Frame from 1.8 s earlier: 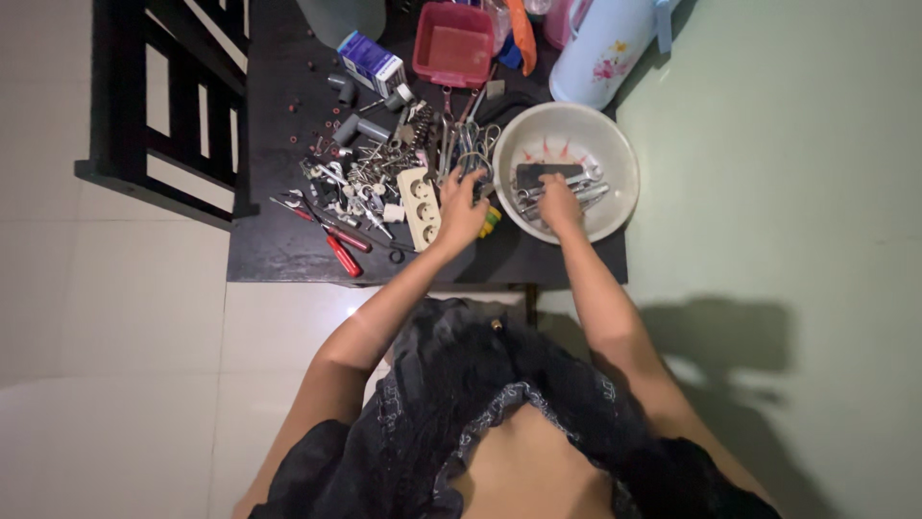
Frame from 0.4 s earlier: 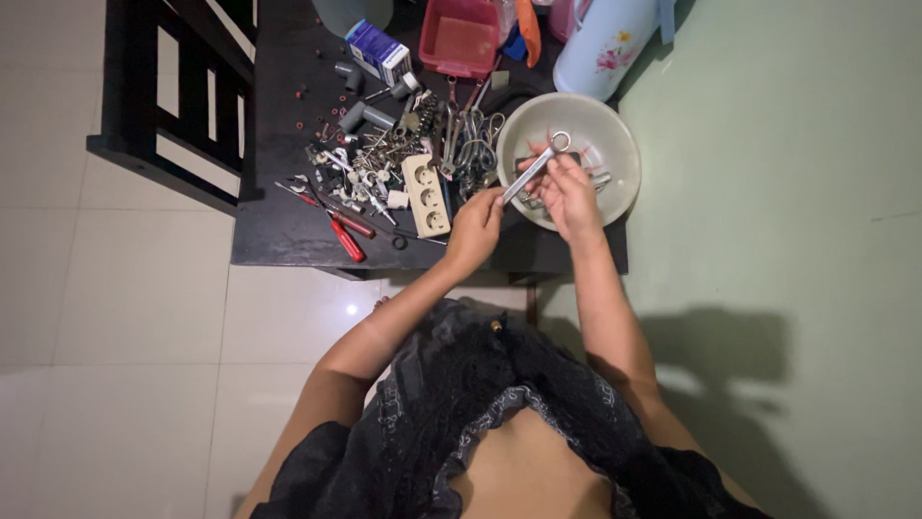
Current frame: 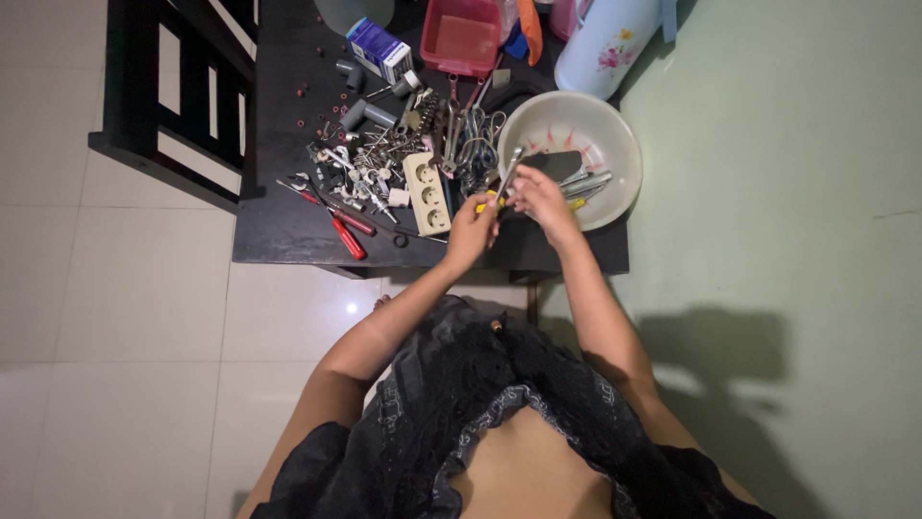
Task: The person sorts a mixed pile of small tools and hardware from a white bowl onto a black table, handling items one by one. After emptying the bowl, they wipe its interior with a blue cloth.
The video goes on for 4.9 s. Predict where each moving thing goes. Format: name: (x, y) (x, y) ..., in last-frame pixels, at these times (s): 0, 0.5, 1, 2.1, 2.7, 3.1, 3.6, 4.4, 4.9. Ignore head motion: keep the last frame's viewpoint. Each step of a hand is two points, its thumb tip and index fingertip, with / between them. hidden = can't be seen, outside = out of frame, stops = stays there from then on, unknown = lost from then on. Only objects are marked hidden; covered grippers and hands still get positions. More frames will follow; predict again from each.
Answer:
silver ring wrench: (506, 179) (450, 146) (452, 137) hidden hidden hidden hidden hidden hidden
gray metal bar: hidden hidden hidden (577, 186) (582, 168) (555, 165) (513, 159) (461, 134) (467, 100)
left hand: (492, 204)/(497, 202) (455, 172)/(455, 158) (461, 167)/(462, 145) (493, 213)/(501, 202) (494, 213)/(500, 206) (512, 198)/(524, 193) (500, 200)/(499, 185) (457, 168)/(451, 146) (464, 185)/(466, 163)
right hand: (520, 186)/(514, 170) (525, 195)/(519, 187) (537, 193)/(530, 185) (552, 208)/(546, 191) (572, 171)/(578, 157) (581, 142)/(571, 139) (537, 161)/(526, 147) (531, 191)/(523, 184) (564, 189)/(564, 180)

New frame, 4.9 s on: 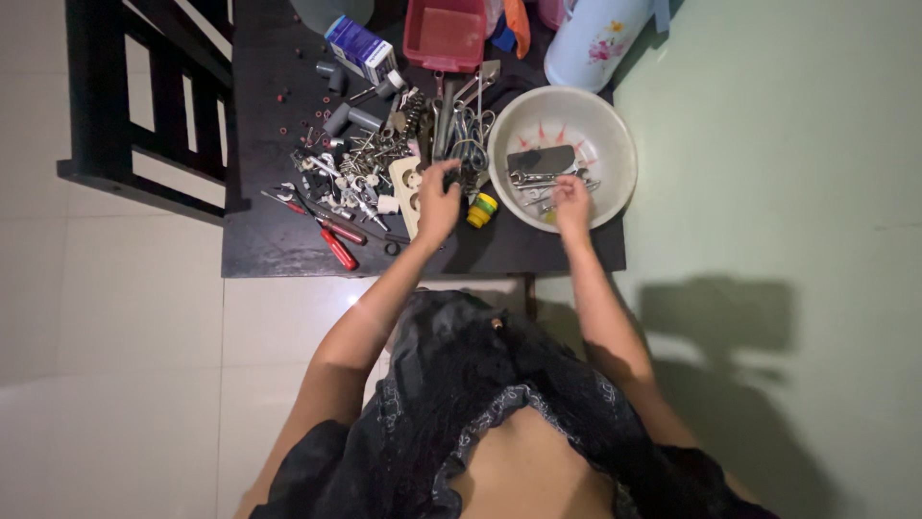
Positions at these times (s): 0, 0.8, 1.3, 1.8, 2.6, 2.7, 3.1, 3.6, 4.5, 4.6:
silver combination wrench: hidden (547, 169) (539, 167) (529, 173) (427, 143) (428, 141) (433, 128) stops
slim silver wrench: hidden hidden hidden hidden hidden hidden (543, 182) (544, 168) (535, 166) (532, 165)
left hand: (454, 186)/(454, 164) (474, 205)/(478, 196) (499, 196)/(522, 204) (502, 213)/(499, 200) (437, 167)/(434, 164) (437, 169)/(425, 153) (458, 180)/(455, 156) (469, 197)/(469, 179) (507, 200)/(508, 187) (508, 198)/(512, 185)
right hand: (557, 185)/(556, 175) (549, 174)/(552, 167) (545, 162)/(547, 152) (537, 172)/(524, 143) (543, 200)/(533, 190) (557, 197)/(551, 187) (552, 189)/(552, 178) (551, 177)/(550, 170) (542, 168)/(529, 149) (537, 170)/(526, 152)

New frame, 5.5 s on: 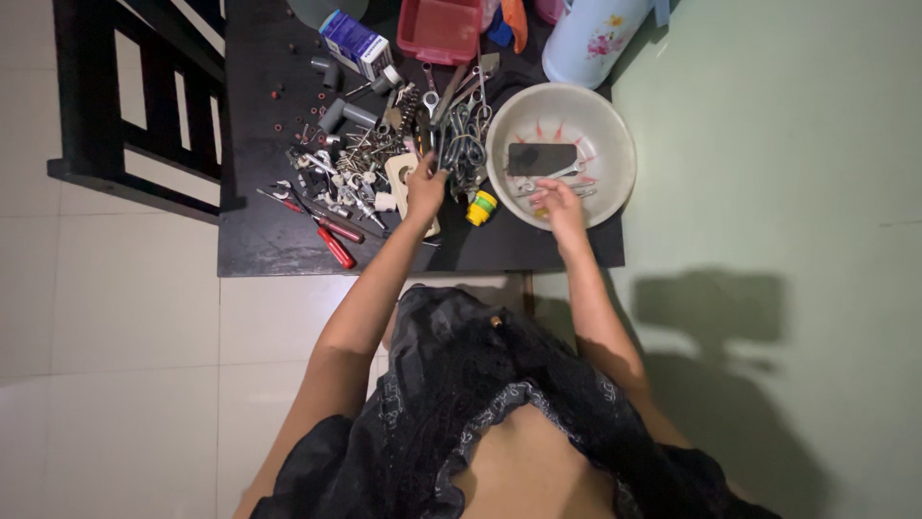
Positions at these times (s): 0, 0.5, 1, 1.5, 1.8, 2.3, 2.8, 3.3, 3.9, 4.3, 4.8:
flat metal bracket: hidden hidden (540, 181) (533, 162) (520, 172) (523, 177) (503, 163) hidden hidden hidden hidden
small silver wrench: (556, 176) (556, 176) (556, 176) (556, 176) (556, 176) (556, 176) (556, 176) (556, 176) (561, 163) (565, 153) (525, 152)
left hand: (445, 171)/(434, 155) (471, 197)/(463, 174) (477, 215)/(473, 199) (484, 191)/(501, 188) (506, 192)/(512, 180) (500, 201)/(502, 185) (480, 188)/(494, 185) (450, 159)/(417, 139) (477, 200)/(485, 188) (479, 208)/(486, 196) (500, 180)/(522, 185)
right hand: (546, 195)/(539, 185) (543, 209)/(545, 185) (544, 187)/(545, 173) (555, 154)/(541, 138) (546, 163)/(531, 138) (554, 170)/(536, 144) (541, 168)/(531, 147) (553, 190)/(551, 179) (544, 192)/(545, 179) (560, 153)/(563, 143) (534, 137)/(529, 130)

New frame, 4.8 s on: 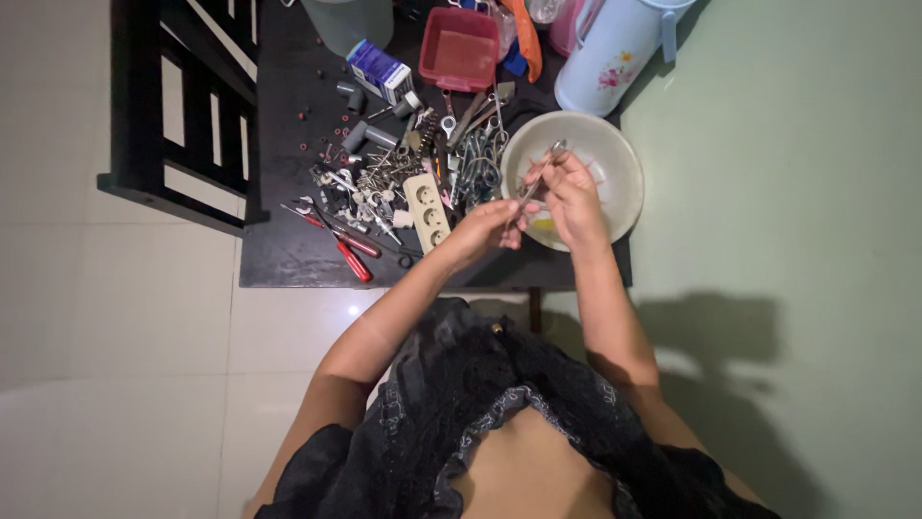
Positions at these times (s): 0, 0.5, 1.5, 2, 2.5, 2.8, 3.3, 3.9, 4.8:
small silver wrench: (539, 179) (513, 158) (434, 166) hidden hidden hidden hidden hidden hidden
thin metal tool: hidden hidden (567, 213) (549, 205) (557, 188) (560, 164) (567, 146) (445, 166) hidden
dark translucent screen protector: (557, 184) (557, 184) (557, 184) (557, 184) (557, 184) (557, 184) (557, 184) (557, 184) (555, 204)
left hand: (514, 204)/(535, 209) (486, 185)/(482, 175) (440, 182)/(432, 163) (468, 201)/(463, 180) (484, 204)/(487, 194) (518, 185)/(532, 181) (533, 183)/(537, 163) (460, 194)/(463, 173) (482, 204)/(488, 184)
right hand: (548, 165)/(543, 158) (534, 155)/(517, 139) (518, 212)/(512, 204) (553, 217)/(551, 205) (553, 190)/(552, 186) (569, 157)/(559, 152) (575, 148)/(560, 134) (551, 188)/(551, 174) (553, 218)/(567, 189)

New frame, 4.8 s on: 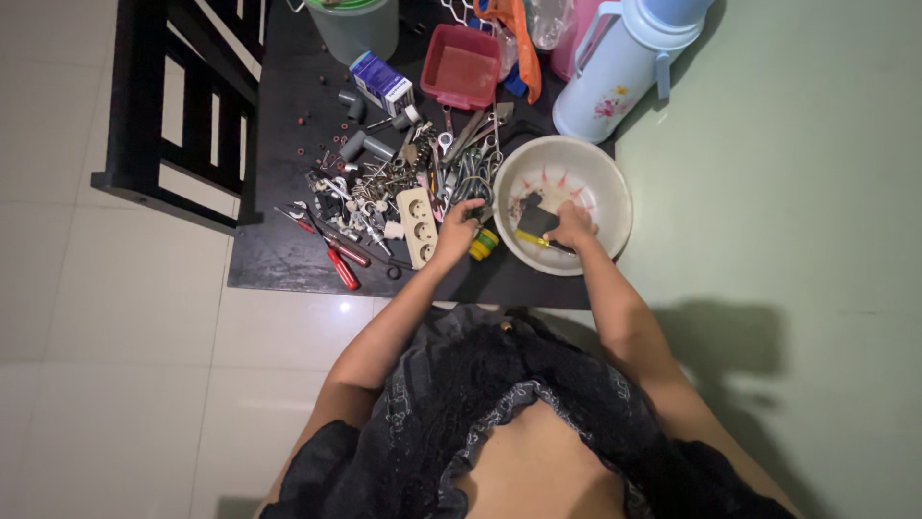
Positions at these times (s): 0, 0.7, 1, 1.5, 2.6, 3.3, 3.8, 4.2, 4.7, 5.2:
white plastic bowl: (563, 205) (563, 205) (563, 205) (563, 205) (563, 205) (563, 205) (563, 205) (563, 205) (561, 204) (531, 161)
dark translucent screen protector: (545, 226) (542, 227) (544, 226) (555, 179) (477, 134) (477, 134) (477, 134) (477, 134) (477, 134) hidden
yellow-handled screwdriver: (532, 239) (532, 239) (532, 239) (532, 239) (532, 239) (524, 204) (510, 204) (471, 178) (449, 194) (449, 194)
left hand: (474, 221)/(481, 202) (474, 222)/(481, 206) (476, 221)/(483, 205) (490, 205)/(500, 199) (474, 184)/(460, 172) (501, 216)/(506, 191) (498, 203)/(527, 203) (467, 187)/(467, 173) (482, 202)/(485, 187) (477, 214)/(482, 219)
right hand: (543, 238)/(559, 211) (541, 245)/(555, 217) (541, 240)/(557, 212) (571, 181)/(565, 176) (541, 238)/(547, 225) (537, 216)/(538, 211) (562, 188)/(562, 174) (538, 220)/(531, 212) (527, 262)/(519, 243) (499, 251)/(491, 225)

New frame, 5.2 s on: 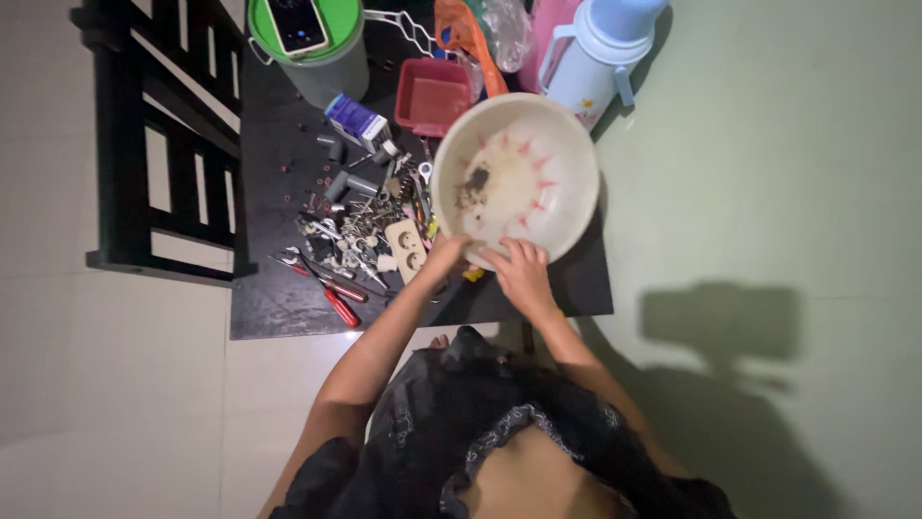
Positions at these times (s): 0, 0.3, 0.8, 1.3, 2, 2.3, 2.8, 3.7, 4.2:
white plastic bowl: (514, 180) (420, 154) (402, 143) (394, 148) (398, 142) (394, 144) (381, 149) (372, 170) (370, 180)
blue cloth: (480, 99) (480, 99) (480, 99) (480, 99) (480, 99) (480, 99) (475, 14) outside (356, 175)
orange plastic bag: (468, 40) (468, 40) (468, 40) (495, 6) outside (513, 10) (528, 6) (528, 44) (499, 83)
clear plastic bag: (506, 32) (506, 32) (506, 32) outside outside outside stops
green plastic bag: hidden outside outside outside outside outside outside (456, 11) (447, 41)
left hand: (469, 237)/(474, 240) (408, 226)/(414, 227) (399, 212)/(401, 209) (400, 214)/(404, 216) (407, 209)/(403, 206) (405, 211)/(403, 211) (392, 216)/(394, 216) (379, 241)/(382, 236) (377, 243)/(386, 244)
right hand: (495, 272)/(483, 247) (475, 216)/(484, 193) (481, 98)/(472, 93) (492, 50)/(500, 21) outside (478, 66)/(505, 43) outside/(502, 3) outside (423, 141)/(420, 119)

